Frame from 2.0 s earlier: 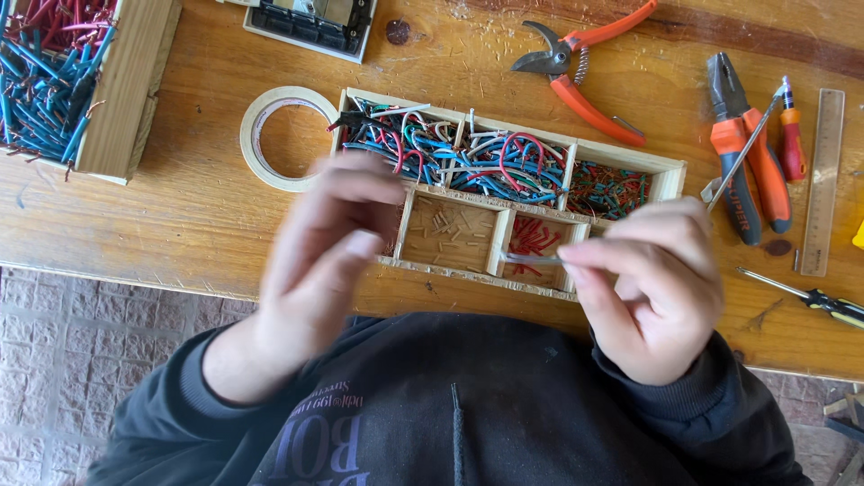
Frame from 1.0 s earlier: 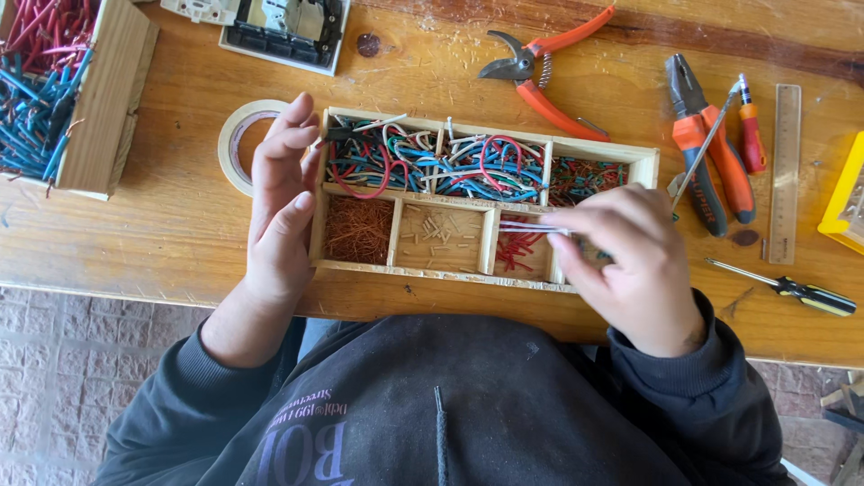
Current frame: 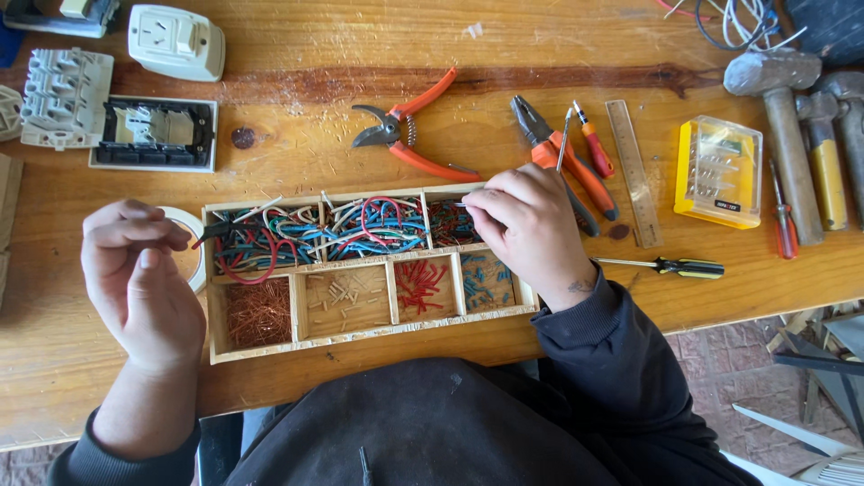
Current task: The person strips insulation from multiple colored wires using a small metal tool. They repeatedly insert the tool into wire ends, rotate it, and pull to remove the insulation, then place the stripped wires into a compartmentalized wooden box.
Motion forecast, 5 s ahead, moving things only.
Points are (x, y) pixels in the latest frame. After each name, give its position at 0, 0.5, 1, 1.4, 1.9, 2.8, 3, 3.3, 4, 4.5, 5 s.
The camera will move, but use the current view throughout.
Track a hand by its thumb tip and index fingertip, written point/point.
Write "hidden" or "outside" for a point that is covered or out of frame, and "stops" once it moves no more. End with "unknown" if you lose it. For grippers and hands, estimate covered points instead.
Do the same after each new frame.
metal tweezers: (467, 204) (463, 205) (472, 223) (453, 296) (413, 285) (498, 215) (505, 211) (475, 209) (493, 204) (541, 247) (530, 205)
left hand: (151, 248)/(155, 235) (160, 250)/(176, 238) (162, 253)/(188, 240) (171, 266)/(201, 249) (181, 268)/(209, 253) (178, 269)/(206, 256) (171, 263)/(204, 248) stops
right hand: (470, 199)/(469, 203) (469, 203)/(469, 208) (472, 216)/(475, 218) (454, 284)/(447, 286) (421, 289)/(415, 283) (498, 218)/(491, 211) (501, 208)/(497, 205) (482, 206)/(480, 209) (504, 200)/(498, 200) (555, 233)/(547, 233) (536, 219)/(534, 199)

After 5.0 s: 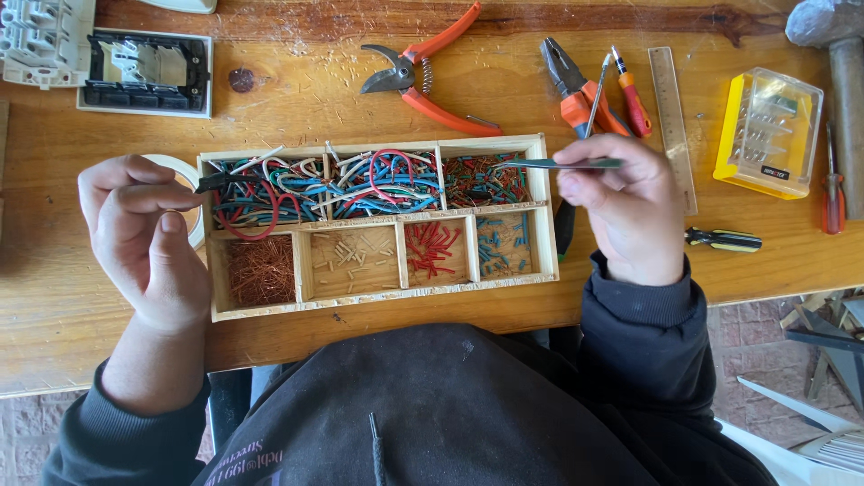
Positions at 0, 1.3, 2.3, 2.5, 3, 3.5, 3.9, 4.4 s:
metal tweezers: (559, 163) (496, 170) (552, 158) (583, 157) (597, 165) (510, 165) (504, 167) (502, 169)
tiny blue wire piece: hidden hidden (488, 180) (538, 192) hidden hidden hidden hidden
right hand: (565, 180)/(563, 156) (484, 167)/(481, 169) (556, 151)/(563, 146) (590, 146)/(594, 139) (599, 158)/(603, 149) (508, 160)/(511, 166) (492, 169)/(493, 168) (488, 170)/(490, 170)

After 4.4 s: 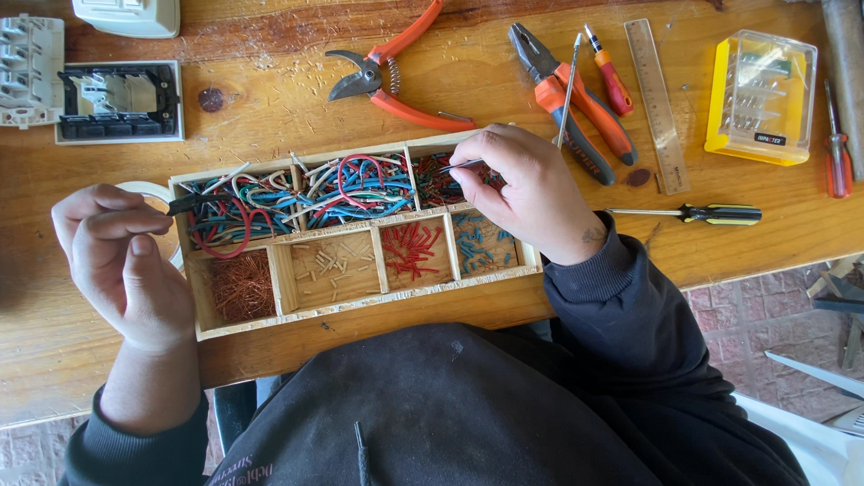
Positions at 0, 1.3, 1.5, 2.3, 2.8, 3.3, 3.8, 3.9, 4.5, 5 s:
metal tweezers: (473, 163) (514, 143) (523, 143) (541, 182) (540, 168) (463, 155) (446, 157) (447, 156) (462, 158) (496, 224)
tiny blue wire piece: hidden (458, 175) (464, 179) (498, 227) hidden hidden hidden hidden hidden hidden
right hand: (459, 166)/(460, 165) (525, 131)/(528, 125) (534, 132)/(539, 125) (538, 177)/(548, 168) (529, 167)/(537, 165) (464, 157)/(461, 154) (454, 156)/(451, 155) (454, 157)/(451, 156) (472, 152)/(475, 153) (528, 213)/(527, 220)

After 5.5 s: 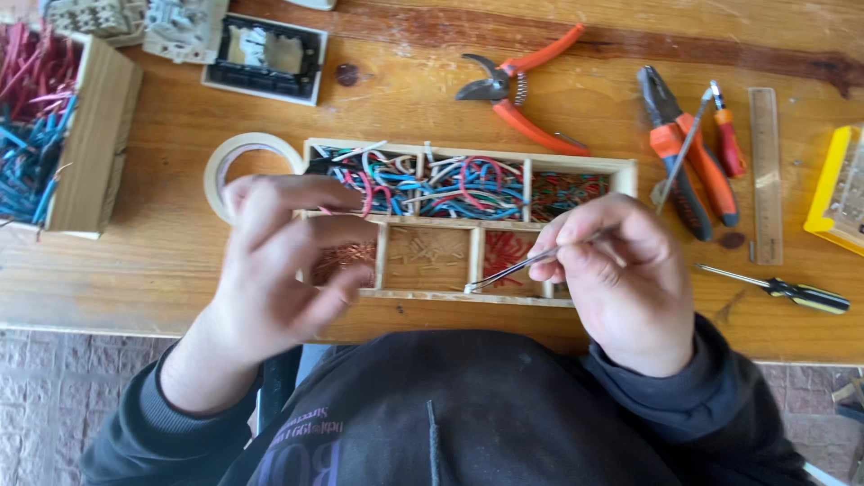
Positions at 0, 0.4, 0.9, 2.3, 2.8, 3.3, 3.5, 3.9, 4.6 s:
metal tweezers: (537, 258) (436, 241) (422, 221) (416, 249) (415, 252) (411, 258) (405, 263) (415, 256) (411, 263)
tiny white wire piece: (468, 288) (394, 276) (355, 242) (341, 235) (342, 239) stops
left hand: (355, 255)/(357, 217) (334, 273)/(364, 248) (344, 252)/(345, 246) (350, 233)/(343, 225) (351, 236)/(344, 231) stops
right hand: (577, 250)/(580, 238) (456, 230)/(446, 225) (441, 214)/(442, 206) (398, 255)/(399, 250) (400, 252)/(410, 252) (391, 255)/(397, 257) (386, 260)/(393, 262) (399, 258)/(406, 260) (391, 259)/(403, 262)

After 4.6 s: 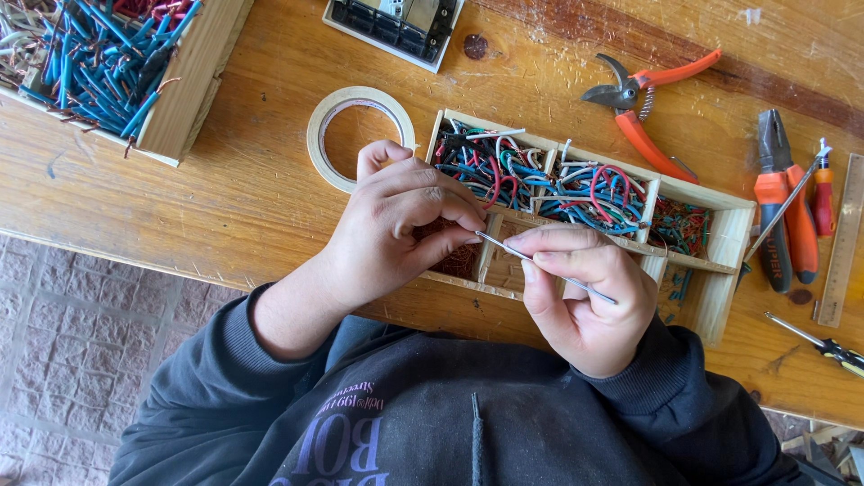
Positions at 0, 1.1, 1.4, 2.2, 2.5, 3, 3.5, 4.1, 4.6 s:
metal tweezers: (547, 267) (530, 277) (530, 273) (542, 240) (531, 244) (542, 240) (528, 249) (538, 247) (542, 240)
left hand: (488, 232)/(479, 225) (481, 229)/(477, 228) (483, 230)/(474, 229) (477, 228)/(475, 227) (471, 217)/(473, 222) (483, 233)/(466, 218) (472, 213)/(471, 214) (479, 229)/(487, 217) (492, 230)/(481, 219)
right hand: (523, 258)/(539, 264) (509, 268)/(515, 264) (506, 264)/(513, 263) (524, 236)/(522, 233) (514, 241)/(509, 240) (529, 235)/(536, 236) (513, 238)/(509, 240) (519, 245)/(515, 241) (521, 238)/(524, 232)

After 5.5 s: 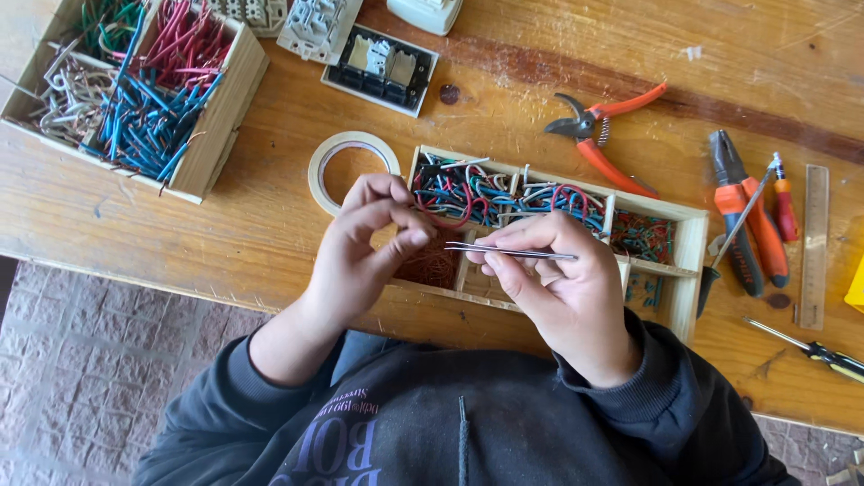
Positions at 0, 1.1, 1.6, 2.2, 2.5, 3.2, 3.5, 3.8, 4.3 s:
metal tweezers: (513, 251) (500, 265) (512, 277) (507, 278) (506, 279) (476, 299) (498, 298) (505, 290) (524, 315)
tiny white wire piece: hidden (436, 243) (437, 252) (433, 254) (433, 253) (433, 266) (431, 277) (433, 278) (442, 285)
left hand: (432, 237)/(432, 237) (428, 238)/(437, 234) (427, 249)/(436, 251) (427, 251)/(438, 256) (426, 253)/(436, 254) (422, 267)/(428, 268) (421, 277)/(432, 279) (424, 275)/(436, 281) (434, 283)/(445, 282)
right hand: (493, 261)/(500, 256) (484, 265)/(495, 260) (496, 280)/(517, 272) (490, 285)/(508, 276) (495, 280)/(513, 271) (478, 326)/(489, 315) (508, 304)/(529, 300) (517, 299)/(524, 290) (523, 322)/(541, 309)

